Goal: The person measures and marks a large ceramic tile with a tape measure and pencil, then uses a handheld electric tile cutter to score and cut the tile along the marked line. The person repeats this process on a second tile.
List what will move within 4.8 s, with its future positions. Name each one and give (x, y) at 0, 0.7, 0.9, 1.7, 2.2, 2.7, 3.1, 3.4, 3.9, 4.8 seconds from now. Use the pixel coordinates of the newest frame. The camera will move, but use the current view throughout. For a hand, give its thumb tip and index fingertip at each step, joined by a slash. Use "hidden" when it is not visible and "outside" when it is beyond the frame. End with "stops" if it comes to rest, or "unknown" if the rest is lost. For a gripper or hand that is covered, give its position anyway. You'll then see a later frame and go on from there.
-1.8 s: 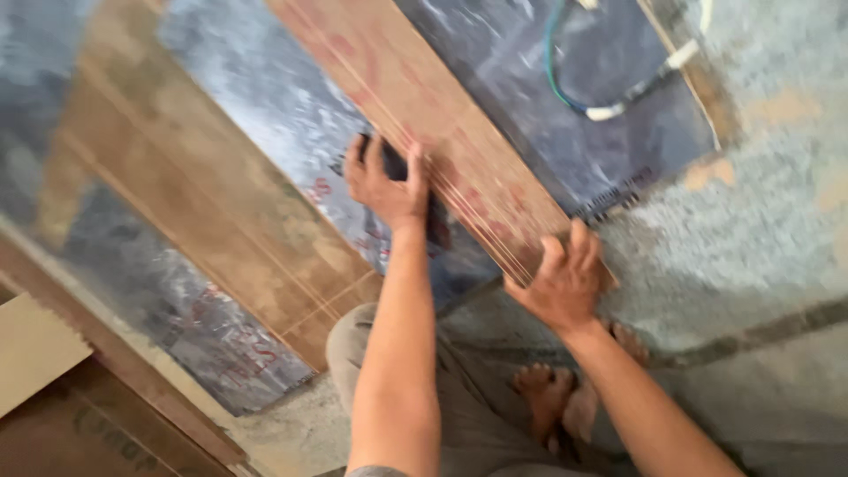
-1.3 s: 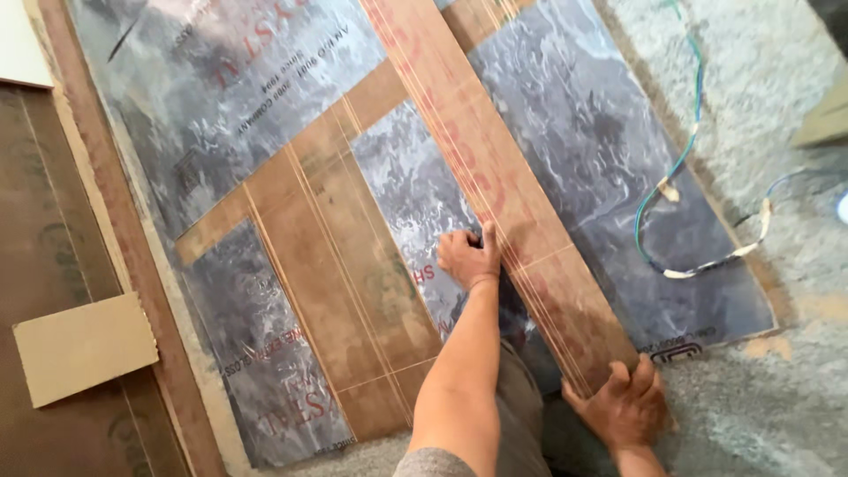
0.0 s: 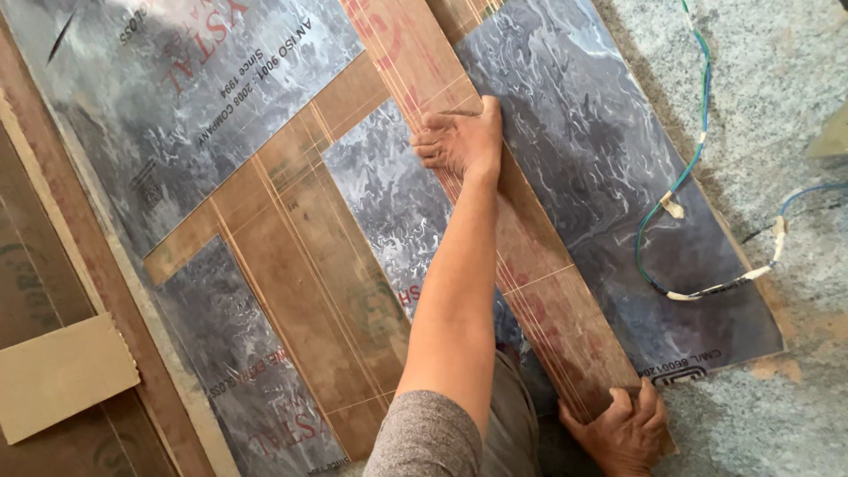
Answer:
long plywood strip with red print: (501, 201) (513, 219) (513, 220) (496, 245) (497, 238) (495, 238) (494, 238) (494, 238) (496, 241) (494, 206)
left hand: (484, 95)/(420, 120) (487, 95)/(422, 117) (488, 95)/(424, 116) (454, 103)/(406, 117) (471, 93)/(401, 121) (470, 97)/(405, 121) (471, 98)/(408, 122) (454, 104)/(405, 121) (458, 110)/(401, 121) (480, 91)/(415, 120)
right hand: (567, 396)/(619, 388) (567, 395)/(620, 388) (568, 399)/(621, 387) (563, 402)/(616, 396) (558, 406)/(608, 396) (554, 408)/(604, 397) (556, 407)/(605, 395) (558, 405)/(607, 395) (561, 402)/(610, 397) (564, 390)/(609, 386)

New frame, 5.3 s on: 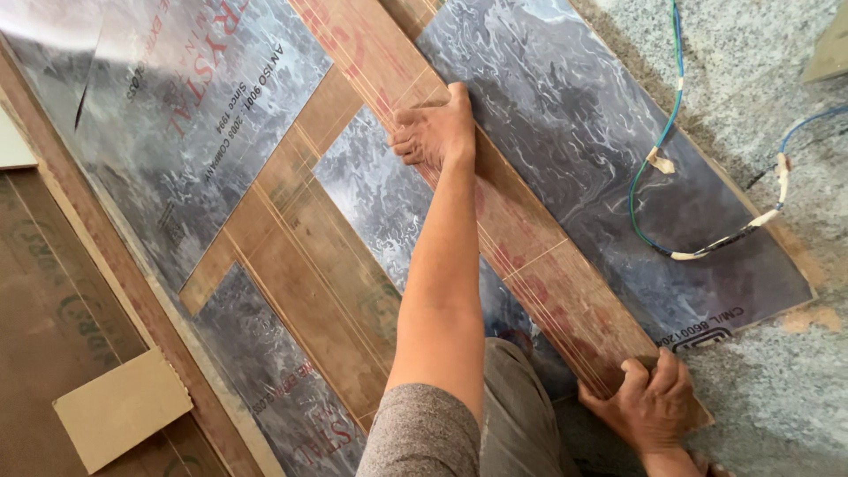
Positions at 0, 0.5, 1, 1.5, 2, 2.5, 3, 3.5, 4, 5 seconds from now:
long plywood strip with red print: (488, 199) (491, 194) (426, 118) (440, 127) (459, 144) (476, 163) (494, 177) (489, 177) (488, 175) (476, 159)
red handheld electric cutter: (829, 53) (829, 53) (829, 53) (829, 53) (829, 53) outside (810, 344) (792, 346) (779, 333) (678, 214)
taped green power cord: (660, 162) (660, 162) (660, 162) (810, 143) (779, 159) stops
left hand: (455, 85)/(397, 123) (457, 81)/(394, 115) (548, 204)/(493, 182) (547, 205)/(499, 185) (546, 206)/(502, 184) (553, 209)/(508, 186) (553, 210)/(507, 186) (551, 211)/(507, 188) (550, 213)/(508, 190) (556, 219)/(513, 193)
right hand: (586, 370)/(632, 361) (586, 375)/(633, 361) (625, 340)/(668, 317) outside (717, 407)/(750, 432) outside (836, 400)/outside (800, 411)/(835, 412) (788, 389)/(828, 404) (668, 247)/(711, 254)

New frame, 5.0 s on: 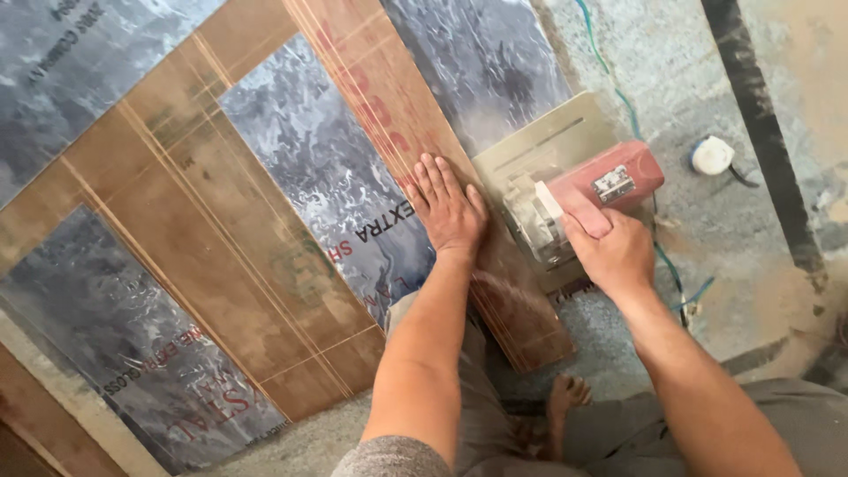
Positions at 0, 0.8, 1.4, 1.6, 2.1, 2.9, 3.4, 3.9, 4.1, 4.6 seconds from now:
long plywood strip with red print: (404, 119) (315, 54) (264, 31) (243, 11) outside (395, 34) (409, 35) (423, 69) (369, 57) (46, 193)
red handheld electric cutter: (572, 192) (494, 47) outside outside outside outside outside outside stops
narrow grey marbled laminate piece: (484, 66) (484, 66) (484, 66) (484, 66) (484, 66) (484, 66) (484, 66) (484, 66) (521, 95) (539, 131)
left hand: (471, 187)/(436, 159) (481, 192)/(441, 162) (486, 191)/(444, 162) (485, 191)/(445, 161) (476, 184)/(437, 154) (464, 182)/(428, 151) (460, 181)/(425, 151) (465, 183)/(430, 153) (467, 179)/(431, 149) (469, 166)/(431, 129)
right hand: (564, 218)/(588, 225) (476, 38)/(490, 45) outside outside outside outside outside (846, 128)/(810, 132) (623, 216)/(655, 220) (623, 217)/(620, 209)

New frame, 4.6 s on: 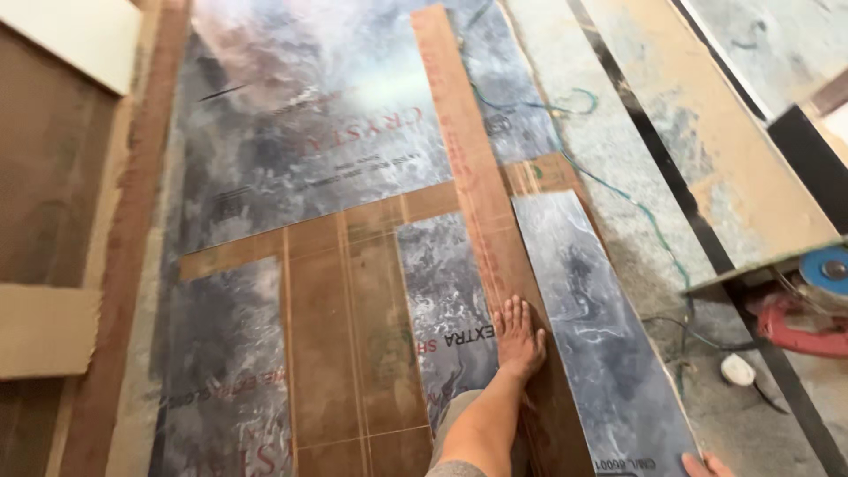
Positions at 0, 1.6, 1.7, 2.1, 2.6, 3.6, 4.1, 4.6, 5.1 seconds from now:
long plywood strip with red print: (480, 205) (305, 238) (305, 238) (305, 238) (305, 238) (475, 359) (487, 373) (474, 329) (418, 411)
narrow grey marbled laminate piece: (599, 325) (218, 19) hidden hidden hidden hidden hidden hidden hidden
grey marbled laminate piece printed EXTRA: (448, 311) (448, 311) (448, 311) (448, 311) (448, 311) (455, 327) (413, 366) (254, 389) (196, 411)
right hand: (668, 421)/(665, 418) (240, 7)/(290, 18) (226, 52)/(267, 16) (471, 431)/(464, 388) (587, 476)/(610, 439) (602, 460)/(603, 476) (584, 447)/(633, 459) outside/(572, 406) outside/(584, 406)

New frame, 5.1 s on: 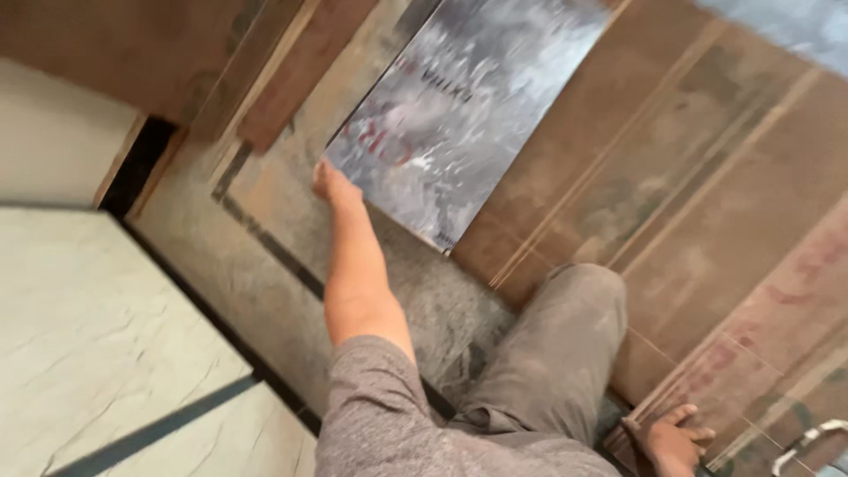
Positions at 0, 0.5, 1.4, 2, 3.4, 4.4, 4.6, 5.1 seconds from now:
long plywood strip with red print: (755, 331) (723, 315) (825, 254) (827, 253) outside outside outside outside
grey marbled laminate piece printed EXTRA: (464, 99) (459, 111) (463, 124) (422, 160) (418, 148) (425, 133) stops
grey marbled laminate piece printed STAL: (456, 96) (456, 96) (347, 167) (313, 193) hidden hidden hidden hidden
left hand: (316, 139)/(317, 139) (396, 180)/(391, 195) (385, 201)/(387, 215) (366, 231)/(340, 241) (413, 262)/(365, 250) (576, 279)/(553, 237) (623, 318)/(613, 273) (733, 379)/(724, 367)
right hand: (618, 412)/(704, 400) (627, 414)/(712, 415) (629, 404)/(707, 396) (631, 397)/(702, 399) (628, 389)/(697, 397) (627, 400)/(742, 427) (628, 397)/(741, 420) (645, 407)/(713, 399)

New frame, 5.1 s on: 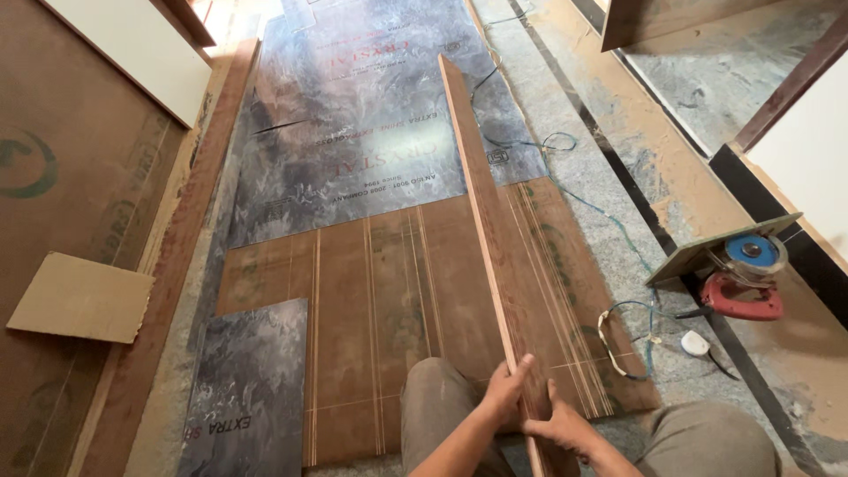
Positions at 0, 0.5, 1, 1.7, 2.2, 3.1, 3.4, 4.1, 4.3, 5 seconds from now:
long plywood strip with red print: (490, 232) (484, 224) (506, 198) (487, 254) (460, 183) (458, 176) stops
large grey marbled laminate sheet printed CRYSTAL: (378, 166) (378, 166) (378, 166) (378, 166) (378, 166) (378, 166) (378, 166) (356, 156) (362, 151) (392, 178)
left hand: (527, 356)/(528, 356) (513, 339)/(521, 341) (415, 344)/(401, 342) (365, 365)/(319, 423) (362, 373)/(313, 436) (323, 321)/(334, 342) (308, 238)/(318, 249) (319, 227)/(328, 229) (318, 226)/(323, 232) (363, 268)/(365, 284)
right hand: (524, 426)/(555, 380) (519, 400)/(542, 364) (568, 332)/(592, 290) (557, 384)/(594, 332) (547, 386)/(594, 336) (524, 347)/(571, 312) (474, 242)/(483, 255) (439, 190)/(441, 207) (439, 194)/(438, 202) (488, 229)/(486, 235)

